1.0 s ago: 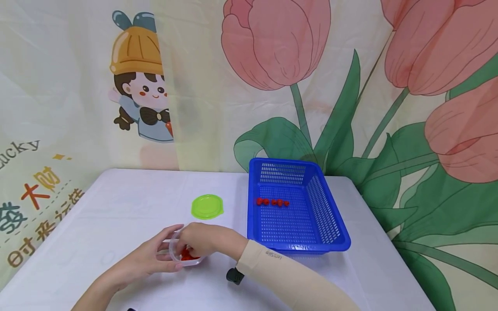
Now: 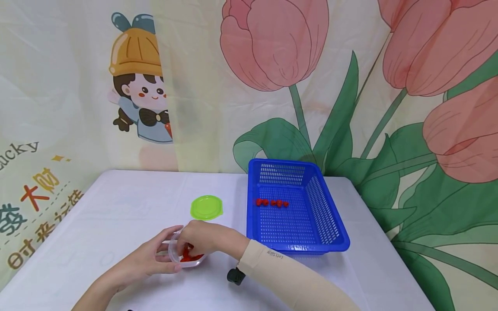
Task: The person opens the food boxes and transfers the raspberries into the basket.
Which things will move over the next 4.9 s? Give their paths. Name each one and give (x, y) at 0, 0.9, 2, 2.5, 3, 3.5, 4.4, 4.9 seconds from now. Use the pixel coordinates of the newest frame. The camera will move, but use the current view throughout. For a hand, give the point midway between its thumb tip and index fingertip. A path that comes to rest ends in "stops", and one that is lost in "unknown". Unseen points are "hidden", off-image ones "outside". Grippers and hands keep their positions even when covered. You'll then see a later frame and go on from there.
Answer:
red raspberry: (188, 248) (199, 233) (289, 195) (294, 202) stops
right hand: (174, 253) (188, 236) (276, 195) (280, 201) (283, 202) (280, 203) (254, 191) (202, 220)

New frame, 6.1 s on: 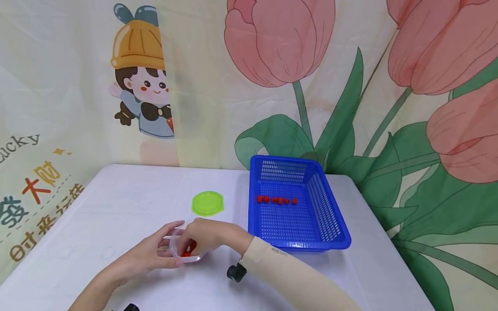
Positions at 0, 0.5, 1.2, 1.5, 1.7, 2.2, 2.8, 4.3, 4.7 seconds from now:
red raspberry: hidden (188, 250) (216, 218) (242, 198) (261, 190) (289, 185) (299, 191) (301, 204) (301, 204)
right hand: (175, 254) (176, 250) (204, 219) (228, 200) (246, 191) (274, 185) (285, 191) (287, 196) (271, 188)

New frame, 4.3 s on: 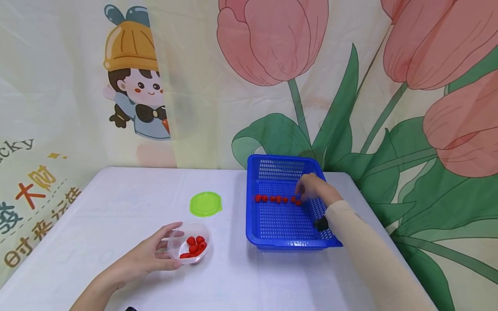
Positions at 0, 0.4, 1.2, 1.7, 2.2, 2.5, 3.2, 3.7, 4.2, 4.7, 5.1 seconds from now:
red raspberry: hidden (184, 256) (184, 256) (184, 256) (184, 256) (184, 256) (183, 255) (183, 255) (183, 254) (185, 247) (199, 222)
right hand: (285, 195) (268, 187) (200, 219) (176, 242) (172, 250) (171, 255) (172, 255) (171, 255) (170, 254) (172, 246) (187, 223)

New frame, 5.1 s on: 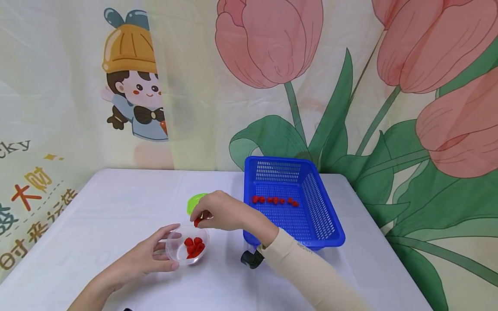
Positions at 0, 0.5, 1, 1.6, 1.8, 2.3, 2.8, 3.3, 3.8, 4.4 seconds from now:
red raspberry: (197, 222) (235, 199) (252, 197) (262, 192) (266, 185) (263, 190) (261, 202) (258, 207) (256, 209) (257, 212)
right hand: (185, 224) (222, 201) (238, 197) (248, 191) (251, 186) (249, 191) (248, 202) (245, 206) (243, 207) (244, 202)

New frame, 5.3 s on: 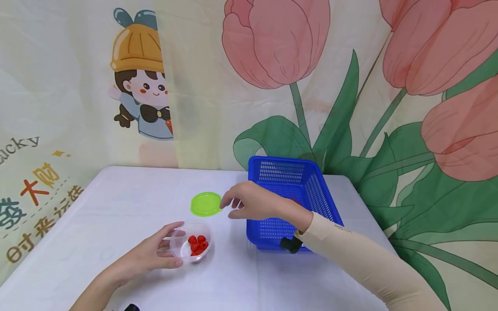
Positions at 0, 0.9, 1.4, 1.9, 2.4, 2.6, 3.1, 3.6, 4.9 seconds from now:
red raspberry: (195, 247) (195, 247) (195, 247) (195, 247) (195, 247) (195, 247) (194, 248) (193, 247) (247, 189)
right hand: (213, 211) (181, 240) (179, 246) (178, 248) (178, 249) (179, 248) (179, 249) (181, 250) (232, 193)

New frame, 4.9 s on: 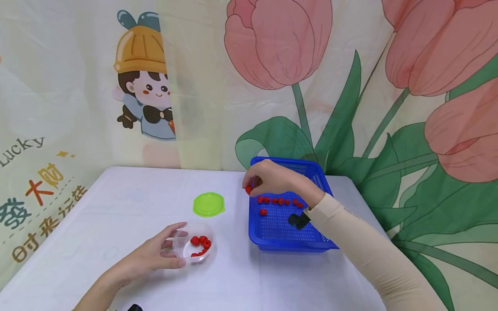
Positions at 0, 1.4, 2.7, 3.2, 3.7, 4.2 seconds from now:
red raspberry: (249, 189) (270, 209) stops
right hand: (234, 193) (258, 210) (255, 206) (232, 200) (192, 230) (181, 242)

